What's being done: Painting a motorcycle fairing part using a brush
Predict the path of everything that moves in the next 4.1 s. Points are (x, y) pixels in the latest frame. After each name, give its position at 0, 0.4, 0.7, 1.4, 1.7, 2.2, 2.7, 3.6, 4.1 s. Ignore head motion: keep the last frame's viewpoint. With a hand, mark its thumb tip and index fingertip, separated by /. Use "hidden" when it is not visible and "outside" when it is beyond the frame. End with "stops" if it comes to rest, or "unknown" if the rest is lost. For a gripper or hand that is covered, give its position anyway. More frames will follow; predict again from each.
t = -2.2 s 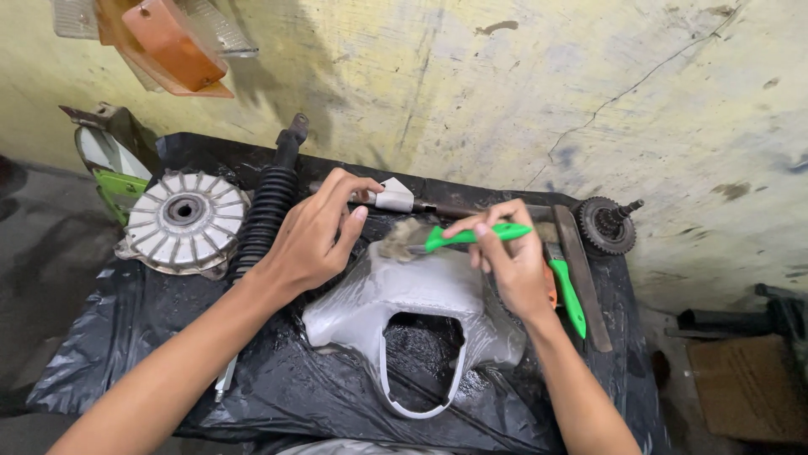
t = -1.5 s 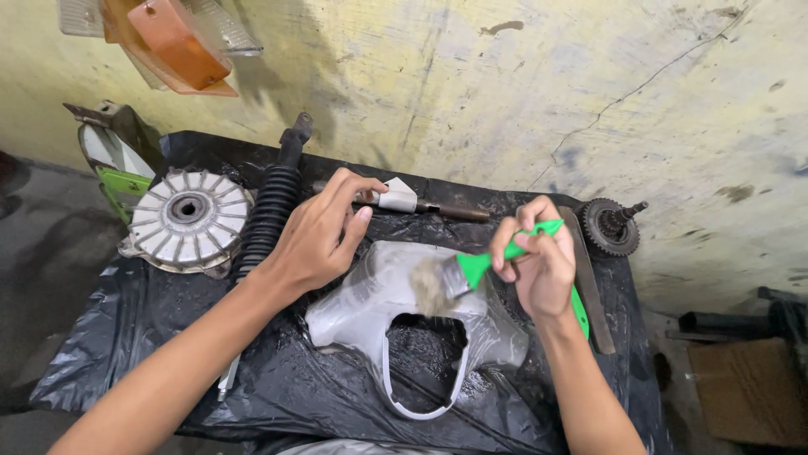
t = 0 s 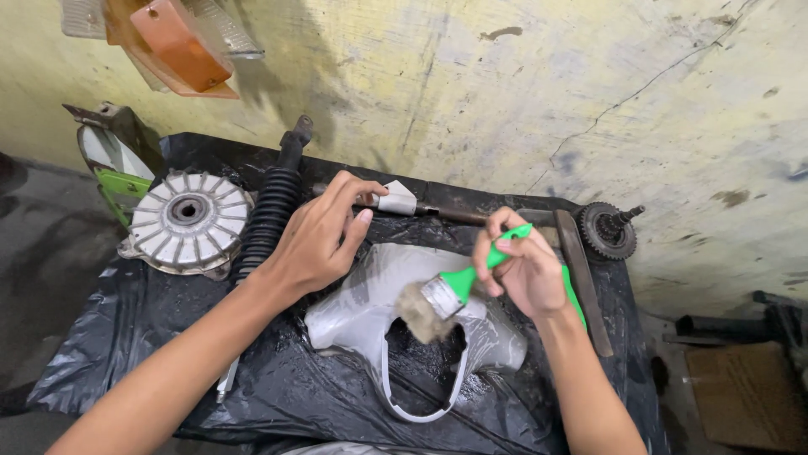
green-handled paintbrush with fluffy bristles: (460, 283) (446, 266) (478, 239) (477, 244) (445, 275) (444, 247) (437, 252) (461, 281) (457, 253)
left hand: (367, 210)/(382, 193) (368, 209)/(383, 193) (369, 210)/(382, 193) (368, 210)/(383, 194) (370, 210)/(383, 194) (401, 255)/(406, 210) (396, 259)/(410, 199) (372, 214)/(385, 186) (374, 214)/(387, 187)
right hand: (500, 240)/(495, 230) (490, 234)/(483, 224) (523, 217)/(524, 209) (519, 216)/(522, 207) (485, 235)/(474, 222) (488, 226)/(482, 219) (480, 230)/(473, 225) (502, 234)/(493, 224) (502, 221)/(495, 216)

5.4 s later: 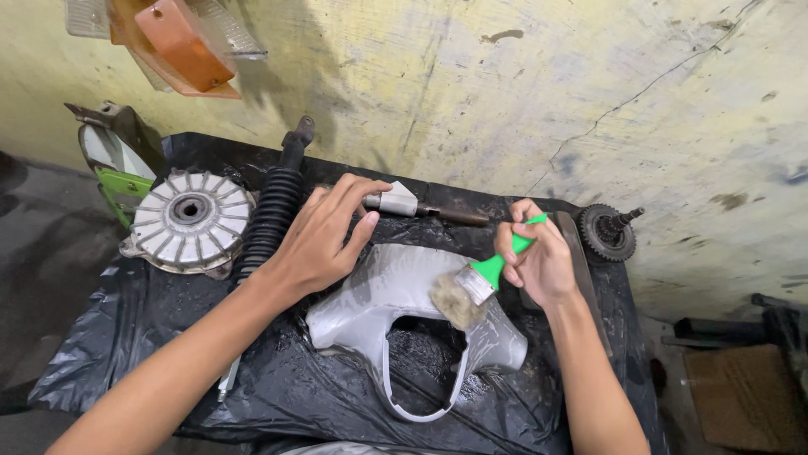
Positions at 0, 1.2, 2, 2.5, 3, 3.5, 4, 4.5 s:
green-handled paintbrush with fluffy bristles: (489, 270) (539, 262) (538, 283) (534, 265) (512, 282) (519, 317) (528, 344) (537, 305)
right hand: (517, 224)/(517, 216) (585, 226)/(589, 218) (569, 235)/(568, 224) (579, 229)/(580, 219) (548, 237)/(545, 229) (535, 258)/(527, 252) (516, 291)/(505, 287) (547, 248)/(541, 237)

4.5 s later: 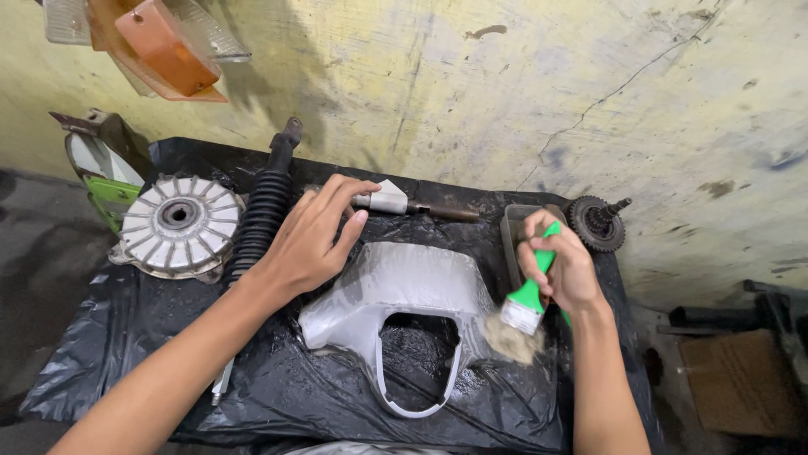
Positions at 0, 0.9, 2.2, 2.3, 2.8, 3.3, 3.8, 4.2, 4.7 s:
green-handled paintbrush with fluffy bristles: (528, 297) (530, 257) (538, 276) (530, 253) (532, 288) (512, 272) (485, 278) (479, 246) (484, 249)
right hand: (536, 241)/(530, 230) (572, 220)/(570, 207) (564, 225)/(566, 215) (574, 216)/(580, 207) (549, 231)/(548, 220) (547, 221)/(542, 215) (521, 233)/(514, 227) (525, 219)/(519, 216) (533, 215)/(524, 219)

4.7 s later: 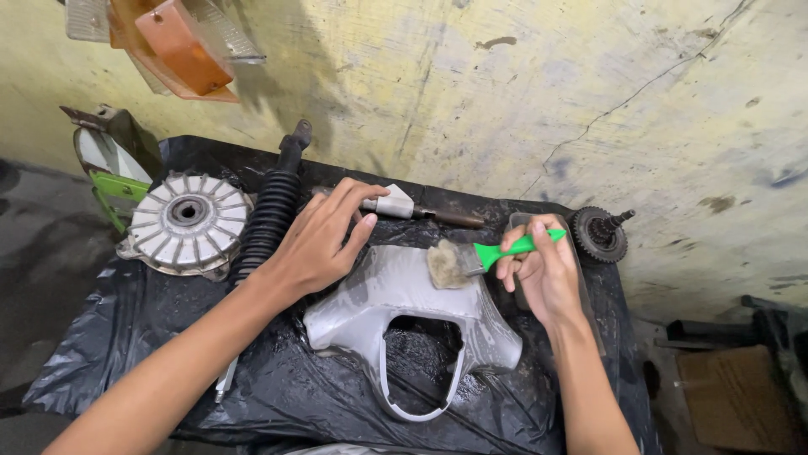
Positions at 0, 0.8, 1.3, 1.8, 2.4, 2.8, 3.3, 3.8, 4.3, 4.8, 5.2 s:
green-handled paintbrush with fluffy bristles: (489, 255) (470, 279) (461, 278) (470, 262) (468, 261) (481, 257) (478, 257) (472, 259) (465, 261) stops
right hand: (539, 224)/(530, 227) (519, 244)/(511, 249) (511, 247)/(501, 255) (521, 236)/(512, 243) (517, 237)/(506, 243) (531, 233)/(521, 238) (525, 236)/(520, 239) (520, 237)/(514, 240) (515, 240)/(509, 244) stops

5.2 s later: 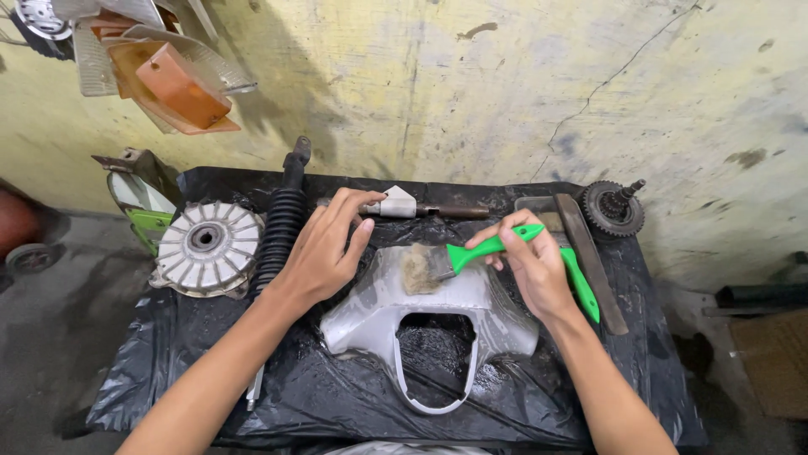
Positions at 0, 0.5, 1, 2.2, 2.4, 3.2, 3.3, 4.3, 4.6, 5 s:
green-handled paintbrush with fluffy bristles: (461, 258) (446, 257) (448, 261) (501, 258) (459, 265) (440, 267) (458, 258) (392, 286) (383, 272) (374, 291)
left hand: (370, 221)/(383, 198) (369, 221)/(381, 199) (368, 221)/(380, 199) (393, 271)/(395, 223) (402, 298)/(404, 237) (392, 281)/(402, 220) (387, 274)/(397, 217) (364, 234)/(384, 199) (358, 228)/(380, 198) (351, 224)/(375, 192)
right hand: (504, 230)/(501, 233) (483, 239)/(486, 242) (487, 243)/(491, 246) (540, 216)/(546, 219) (496, 235)/(503, 237) (477, 247)/(490, 244) (490, 234)/(508, 231) (405, 292)/(419, 297) (390, 288)/(400, 293) (386, 293)/(399, 295)

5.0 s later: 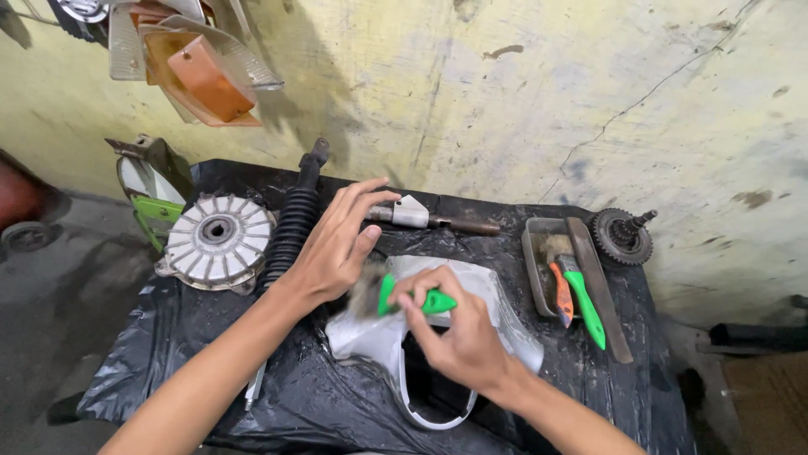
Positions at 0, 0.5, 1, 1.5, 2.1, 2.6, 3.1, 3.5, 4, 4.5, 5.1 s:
green-handled paintbrush with fluffy bristles: (393, 296) (367, 321) (410, 330) (448, 272) (455, 264) (471, 268) (491, 270) (478, 267) (477, 266) (475, 258) (522, 262)
right hand: (404, 298)/(418, 302) (379, 327)/(397, 326) (431, 317)/(449, 323) (481, 249)/(495, 253) (490, 244)/(503, 249) (504, 245)/(516, 247) (524, 241)/(536, 244) (508, 243)/(522, 245) (508, 245)/(522, 248) (509, 239)/(521, 243) (555, 230)/(568, 235)

